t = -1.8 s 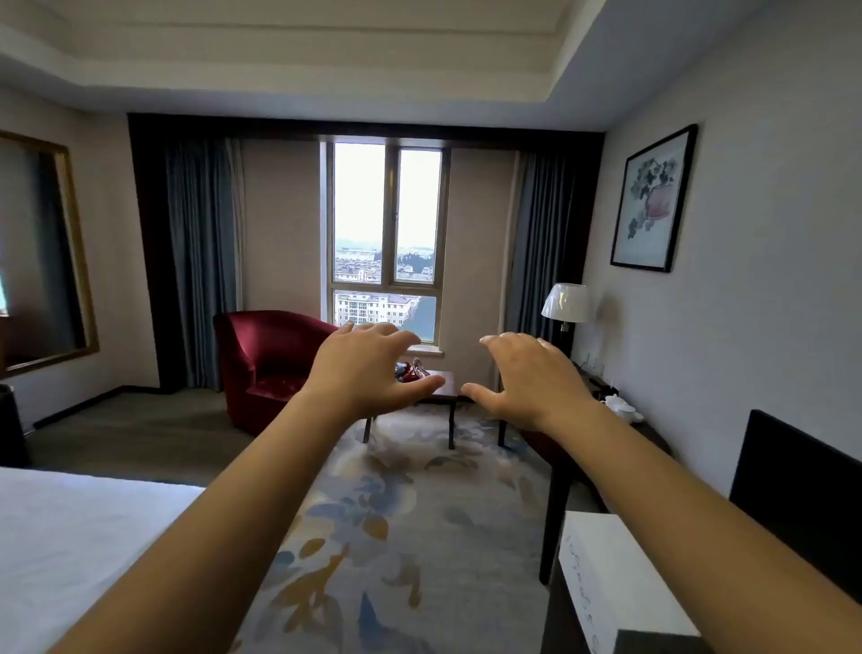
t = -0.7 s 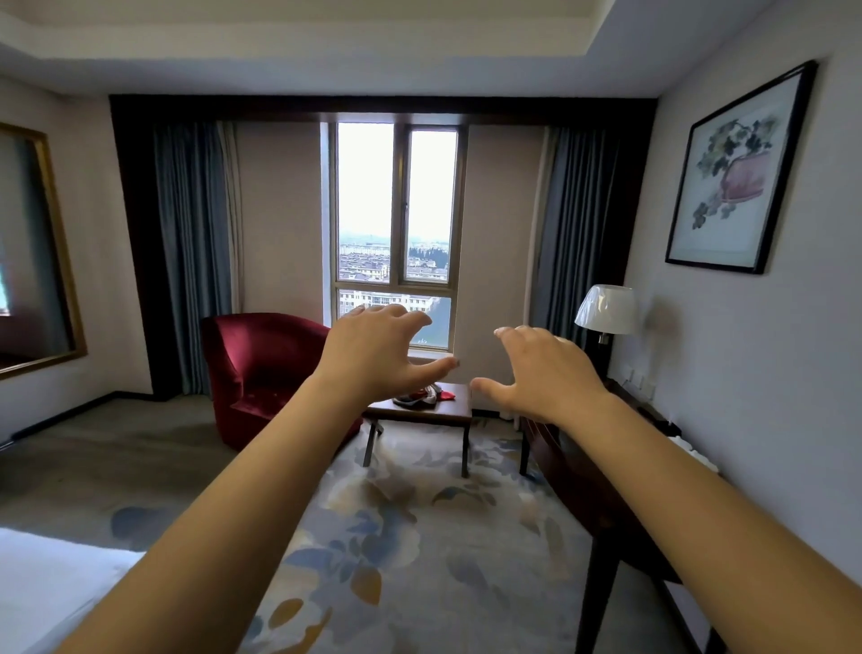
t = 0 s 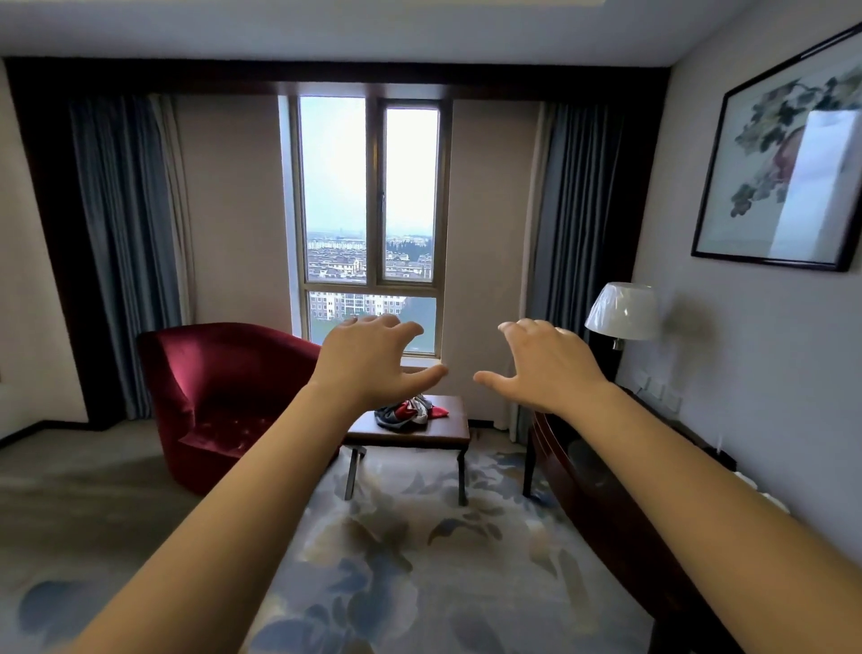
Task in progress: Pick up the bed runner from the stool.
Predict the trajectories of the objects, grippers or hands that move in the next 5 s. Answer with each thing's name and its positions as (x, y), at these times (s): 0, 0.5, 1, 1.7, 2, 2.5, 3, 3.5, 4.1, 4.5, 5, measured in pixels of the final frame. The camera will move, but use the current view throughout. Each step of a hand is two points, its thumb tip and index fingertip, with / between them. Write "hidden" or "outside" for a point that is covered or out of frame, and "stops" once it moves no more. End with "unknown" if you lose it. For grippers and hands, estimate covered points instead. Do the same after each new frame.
left hand: (444, 365)/(422, 328) (438, 322)/(424, 302) (435, 304)/(423, 291) (416, 287)/(407, 279) (418, 281)/(410, 274) (424, 279)/(416, 274) (414, 292)/(409, 286) (409, 319)/(402, 318) (407, 365)/(401, 364) (408, 392)/(400, 386) (407, 413)/(402, 398)
right hand: (472, 373)/(501, 324) (446, 326)/(465, 298) (442, 310)/(454, 291) (419, 291)/(428, 277) (424, 285)/(432, 273) (428, 282)/(434, 273) (418, 290)/(423, 283) (415, 320)/(415, 312) (410, 366)/(409, 362) (414, 399)/(407, 385) (418, 414)/(406, 403)

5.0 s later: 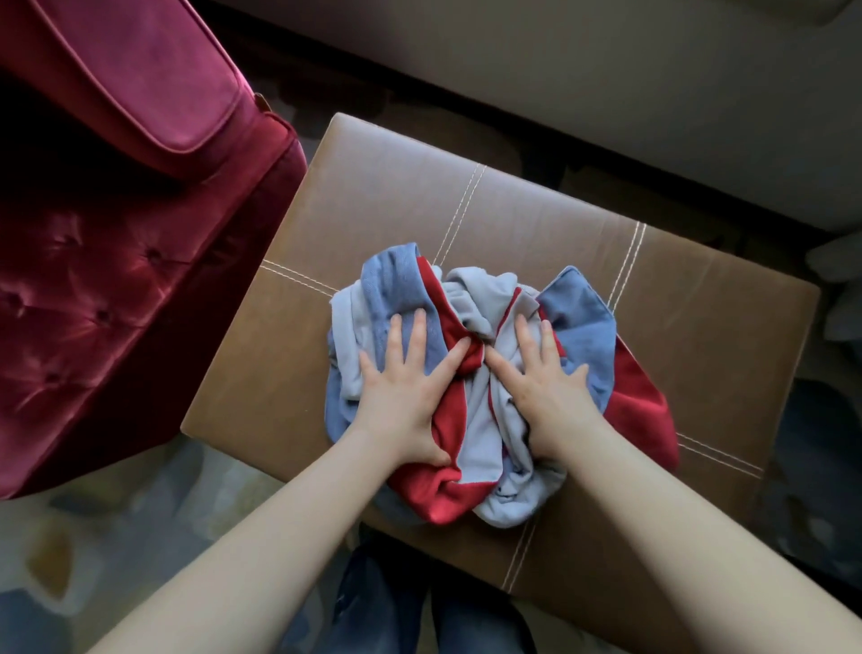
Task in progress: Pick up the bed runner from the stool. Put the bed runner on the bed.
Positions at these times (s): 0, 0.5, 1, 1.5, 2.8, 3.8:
red, blue and grey bed runner: (475, 388) (476, 387) (466, 369) (527, 151) hidden hidden
left hand: (456, 462)/(463, 333) (424, 406)/(432, 374) (419, 371)/(439, 332) (402, 171)/(430, 61) unknown
right hand: (520, 428)/(487, 338) (497, 388)/(472, 344) (512, 384)/(488, 337) (616, 214)/(578, 79) unknown

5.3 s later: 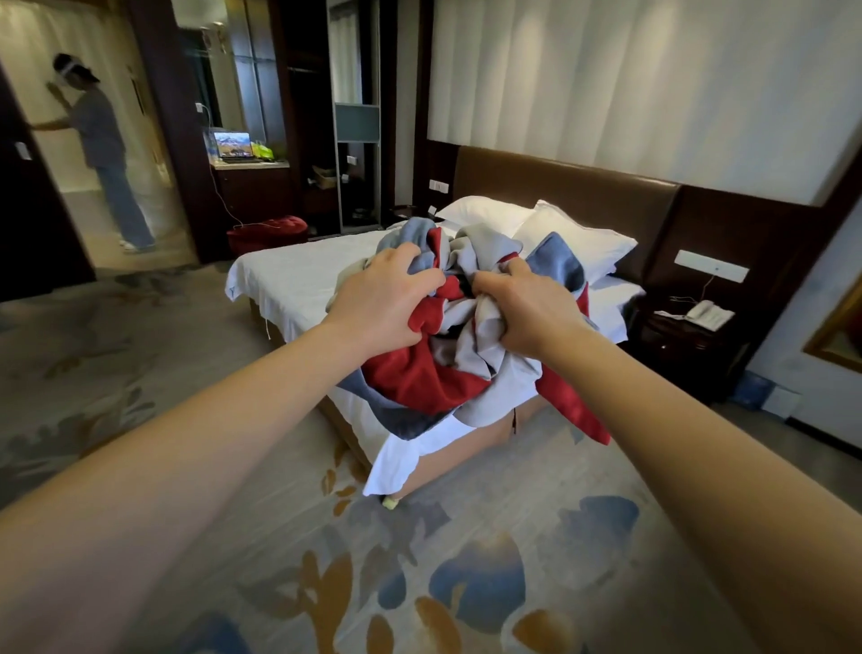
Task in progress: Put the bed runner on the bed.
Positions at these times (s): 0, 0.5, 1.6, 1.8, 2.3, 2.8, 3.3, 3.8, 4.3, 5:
red, blue and grey bed runner: (455, 328) (408, 279) (381, 221) (369, 214) (340, 200) (335, 189) (336, 181) (329, 172) (333, 173) (353, 168)
left hand: (419, 318)/(432, 284) (374, 273)/(385, 244) (358, 217)/(364, 196) (347, 209)/(352, 191) (321, 196)/(327, 180) (320, 183)/(323, 172) (323, 177)/(326, 165) (318, 166)/(321, 157) (324, 168)/(328, 158) (343, 165)/(349, 154)
right hand: (497, 320)/(477, 291) (438, 279)/(424, 255) (403, 221)/(390, 205) (389, 215)/(377, 199) (358, 203)/(349, 187) (353, 189)/(345, 176) (351, 180)/(345, 169) (342, 173)/(340, 162) (344, 174)/(343, 164) (361, 171)/(362, 160)

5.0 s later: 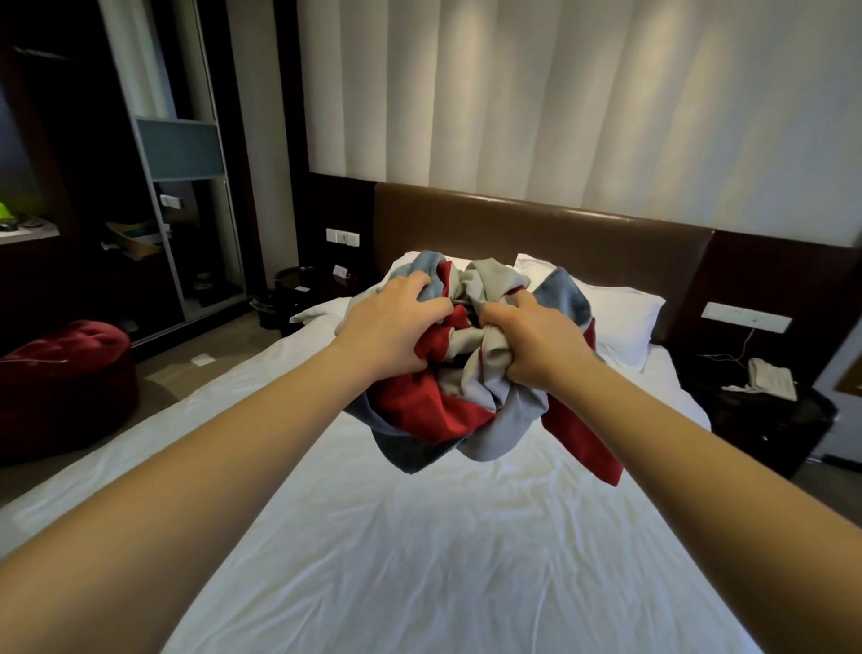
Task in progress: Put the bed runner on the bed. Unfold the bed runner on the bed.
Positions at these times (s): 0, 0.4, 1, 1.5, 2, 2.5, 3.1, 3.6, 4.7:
red, blue and grey bed runner: (466, 357) (420, 338) (396, 373) (398, 451) (407, 520) (417, 550) (423, 569) (422, 566) (433, 572)
left hand: (429, 353)/(441, 313) (387, 329)/(403, 295) (371, 362)/(385, 338) (377, 444)/(388, 426) (389, 512)/(400, 496) (394, 548)/(405, 532) (405, 571)/(419, 554) (438, 643)/(439, 594) outside/(474, 630)
right hand: (498, 363)/(485, 325) (450, 348)/(443, 308) (421, 388)/(419, 352) (414, 467)/(415, 433) (420, 538)/(423, 509) (432, 574)/(433, 542) (439, 607)/(438, 565) (460, 618)/(451, 586) outside/(503, 617)

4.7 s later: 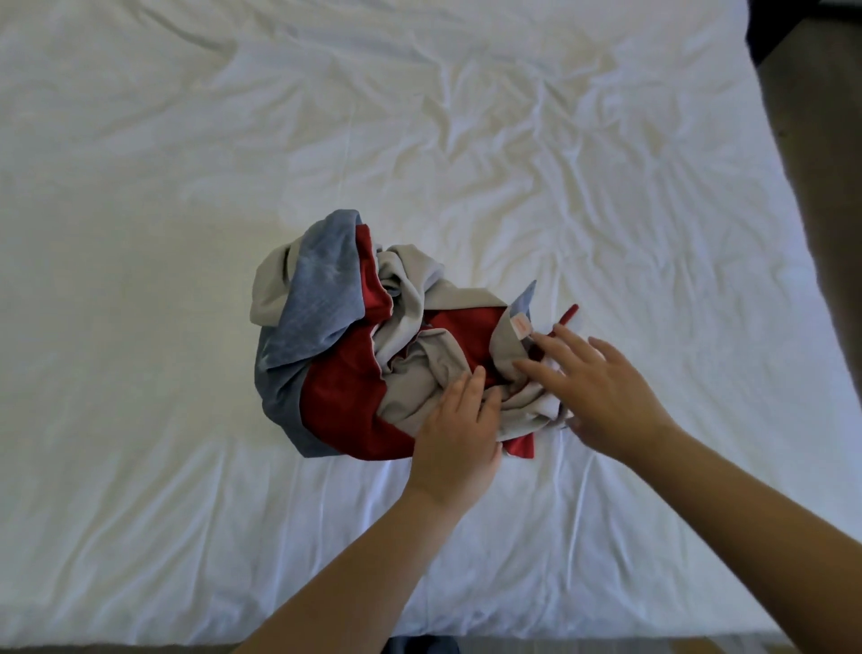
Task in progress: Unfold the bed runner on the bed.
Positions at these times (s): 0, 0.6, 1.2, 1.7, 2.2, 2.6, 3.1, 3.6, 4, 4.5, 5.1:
red, blue and grey bed runner: (399, 344) (402, 346) (440, 345) (481, 368) (501, 371) (457, 374) (359, 359) (271, 354) (295, 360) (319, 351) (329, 328)
left hand: (493, 447)/(490, 400) (530, 426)/(509, 377) (580, 410)/(581, 410) (644, 425)/(654, 407) (469, 373)/(479, 314) (411, 361)/(420, 329) (255, 315)/(263, 321) (144, 334)/(158, 318) (277, 372)/(310, 322) (286, 344)/(296, 358) (315, 227)/(334, 233)
right hand: (579, 430)/(529, 366) (567, 388)/(515, 357) (631, 368)/(611, 368) (718, 420)/(699, 398) (588, 386)/(570, 344) (437, 366)/(425, 313) (313, 312)/(304, 296) (207, 314)/(181, 290) (331, 366)/(341, 331) (331, 383)/(346, 346) (374, 297)/(384, 290)

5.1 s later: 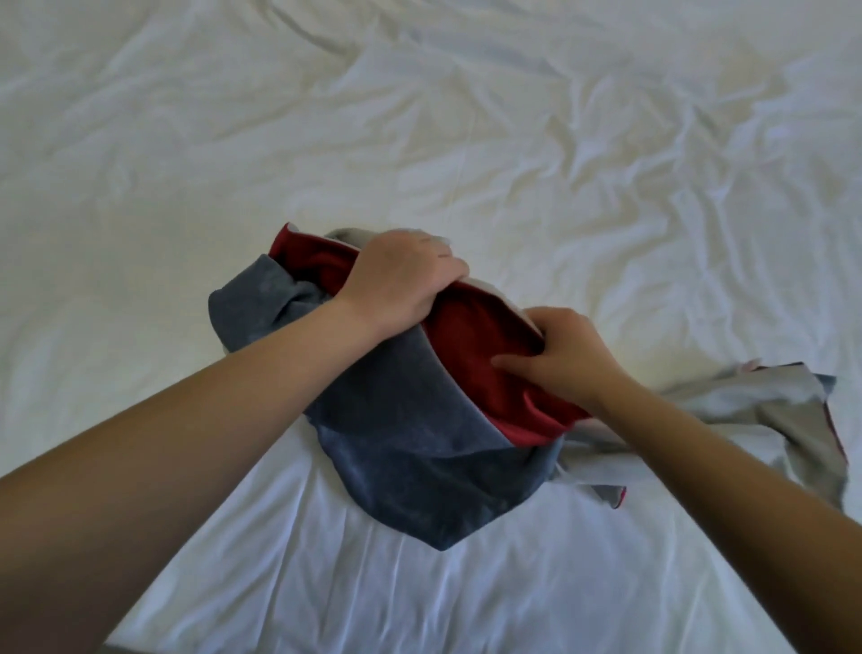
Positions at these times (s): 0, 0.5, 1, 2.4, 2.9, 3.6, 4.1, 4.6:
red, blue and grey bed runner: (438, 384) (510, 342) (510, 344) (557, 379) (579, 383) (575, 353) (596, 340) (584, 333)
left hand: (437, 271)/(454, 276) (522, 179)/(524, 186) (581, 261)/(597, 231) (754, 571)/(743, 545) (788, 522)/(794, 521) (750, 417)/(753, 392) (750, 344)/(749, 333) (707, 351)/(708, 345)
right hand: (492, 357)/(503, 350) (636, 218)/(624, 216) (622, 306)/(633, 259) (810, 614)/(802, 551) outside (796, 440)/(783, 397) outside (793, 369)/(770, 340)

